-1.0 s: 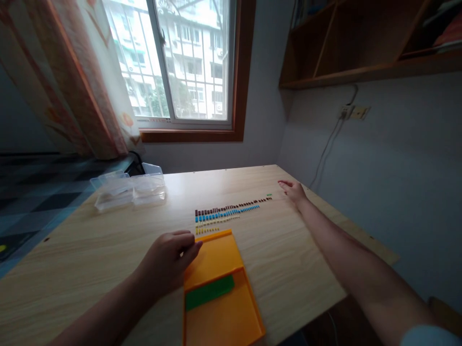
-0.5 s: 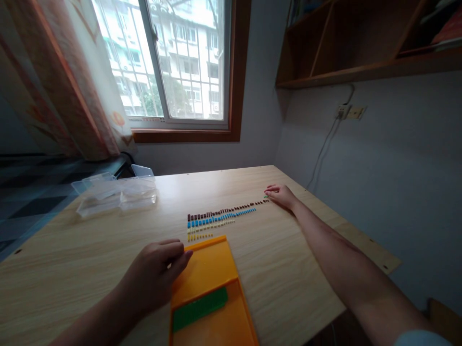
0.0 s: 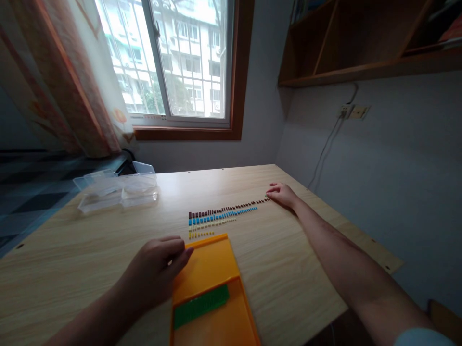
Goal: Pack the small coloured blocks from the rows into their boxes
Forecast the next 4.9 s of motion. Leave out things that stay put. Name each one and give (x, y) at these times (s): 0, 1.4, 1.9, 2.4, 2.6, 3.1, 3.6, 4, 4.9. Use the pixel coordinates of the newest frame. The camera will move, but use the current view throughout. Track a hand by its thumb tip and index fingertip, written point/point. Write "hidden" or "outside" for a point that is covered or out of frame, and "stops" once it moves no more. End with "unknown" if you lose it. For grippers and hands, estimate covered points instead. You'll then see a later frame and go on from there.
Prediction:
small green block: hidden (267, 196) (259, 226) (244, 287) (231, 336) (233, 337) (233, 305) stops
small green block: hidden (268, 196) (260, 227) (244, 292) outside stops
left hand: (188, 248)/(169, 269) (190, 249)/(170, 271) (201, 266)/(179, 283) (202, 275)/(179, 288) (202, 276)/(179, 290) (204, 286)/(185, 291) (204, 290)/(203, 286) stops
right hand: (267, 190)/(266, 186) (266, 189)/(266, 186) (250, 234)/(249, 236) (240, 333)/(238, 345) (241, 321)/(238, 331) (247, 335)/(241, 345) (247, 303)/(242, 320) (247, 305)/(248, 321) (245, 303)/(249, 318)

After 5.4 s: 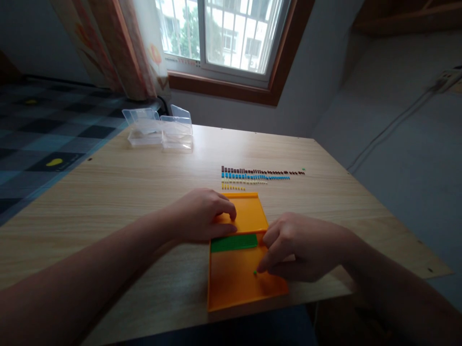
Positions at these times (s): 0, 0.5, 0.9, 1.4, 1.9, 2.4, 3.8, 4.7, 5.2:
small green block: (256, 274) (255, 274) (256, 275) (258, 249) (260, 247) (261, 245) hidden hidden hidden
right hand: (275, 272)/(261, 280) (275, 275)/(262, 284) (272, 276)/(268, 285) (272, 252)/(264, 261) (273, 250)/(267, 260) (276, 248)/(272, 258) (268, 254)/(265, 264) (265, 254)/(255, 261) (272, 228)/(261, 230)

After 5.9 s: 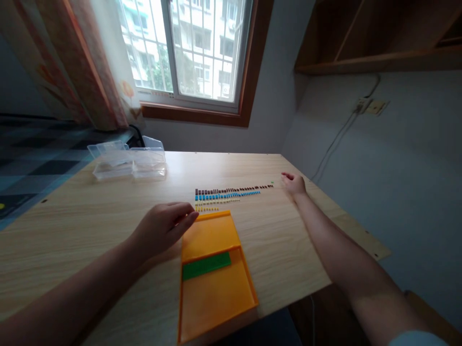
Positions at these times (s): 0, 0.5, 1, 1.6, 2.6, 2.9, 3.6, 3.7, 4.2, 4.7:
small green block: (271, 183) (271, 183) (270, 176) hidden (227, 295) (227, 300) (234, 263) (232, 258) stops
small green block: (273, 183) (273, 183) (271, 176) hidden hidden hidden (228, 293) stops
left hand: (195, 215)/(187, 227) (193, 210)/(180, 225) (197, 219)/(186, 231) (206, 235)/(191, 242) (207, 242)/(192, 247) (207, 243)/(192, 247) (209, 250)/(204, 245) (209, 251)/(208, 245) (209, 254)/(209, 251) (209, 254)/(208, 252)
right hand: (280, 173)/(283, 172) (272, 180)/(274, 178) (268, 177)/(269, 178) (230, 297)/(229, 307) (237, 297)/(229, 303) (237, 301)/(232, 306) (244, 264)/(246, 274) (243, 260)/(245, 269) stops

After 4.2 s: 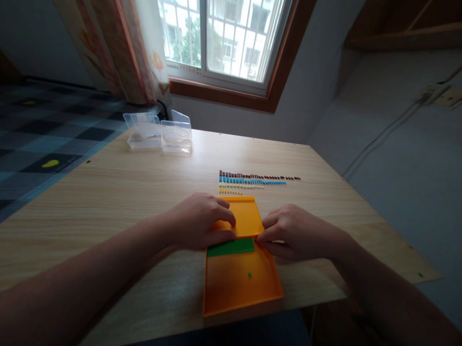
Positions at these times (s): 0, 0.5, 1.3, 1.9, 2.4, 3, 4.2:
small green block: (250, 275) (250, 275) (250, 275) (251, 275) (257, 248) (255, 244) (255, 241)
right hand: (266, 245)/(269, 253) (264, 247)/(270, 254) (262, 244)/(269, 251) (266, 280)/(266, 287) (268, 253)/(273, 261) (267, 249)/(271, 258) (264, 245)/(267, 254)

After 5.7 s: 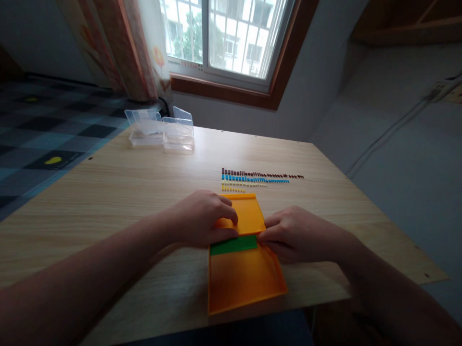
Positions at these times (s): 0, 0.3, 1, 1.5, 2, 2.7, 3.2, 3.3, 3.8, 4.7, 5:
orange hinged plastic box: (242, 248) (242, 248) (242, 248) (242, 248) (247, 241) (252, 246) (254, 266) (255, 276) (244, 267) (238, 262) (260, 252)
left hand: (235, 232)/(234, 230) (235, 233)/(234, 230) (215, 192)/(205, 197) (208, 196)/(208, 200) (216, 185)/(212, 190) (223, 185)/(223, 187) (197, 162)/(214, 171) (195, 158)/(213, 170) (197, 159)/(211, 170) (192, 155)/(206, 169) (190, 155)/(204, 168)
right hand: (267, 244)/(270, 253) (270, 241)/(269, 249) (265, 203)/(266, 210) (257, 209)/(258, 210) (265, 186)/(259, 173) (270, 186)/(259, 185) (286, 222)/(274, 214) (291, 244)/(277, 232) (277, 302)/(262, 288) (249, 301)/(228, 268) (271, 285)/(253, 258)

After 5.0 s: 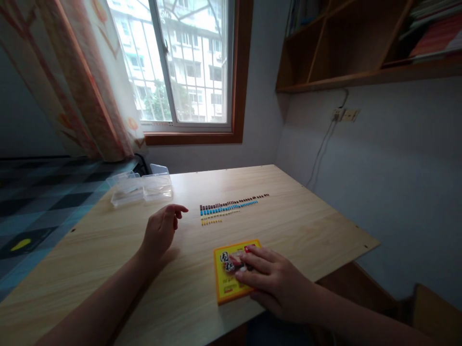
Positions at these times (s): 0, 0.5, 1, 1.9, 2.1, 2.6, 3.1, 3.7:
orange hinged plastic box: (240, 270) (289, 230) (295, 200) (287, 184) stops
left hand: (172, 206)/(185, 212) (176, 206)/(189, 216) (181, 208)/(191, 219) stops
right hand: (254, 296)/(236, 277) (305, 244)/(294, 235) (308, 207)/(300, 202) (292, 188)/(292, 184) (291, 188)/(292, 184) (303, 187)/(305, 183) (292, 190)/(292, 185) (292, 188)/(292, 183)

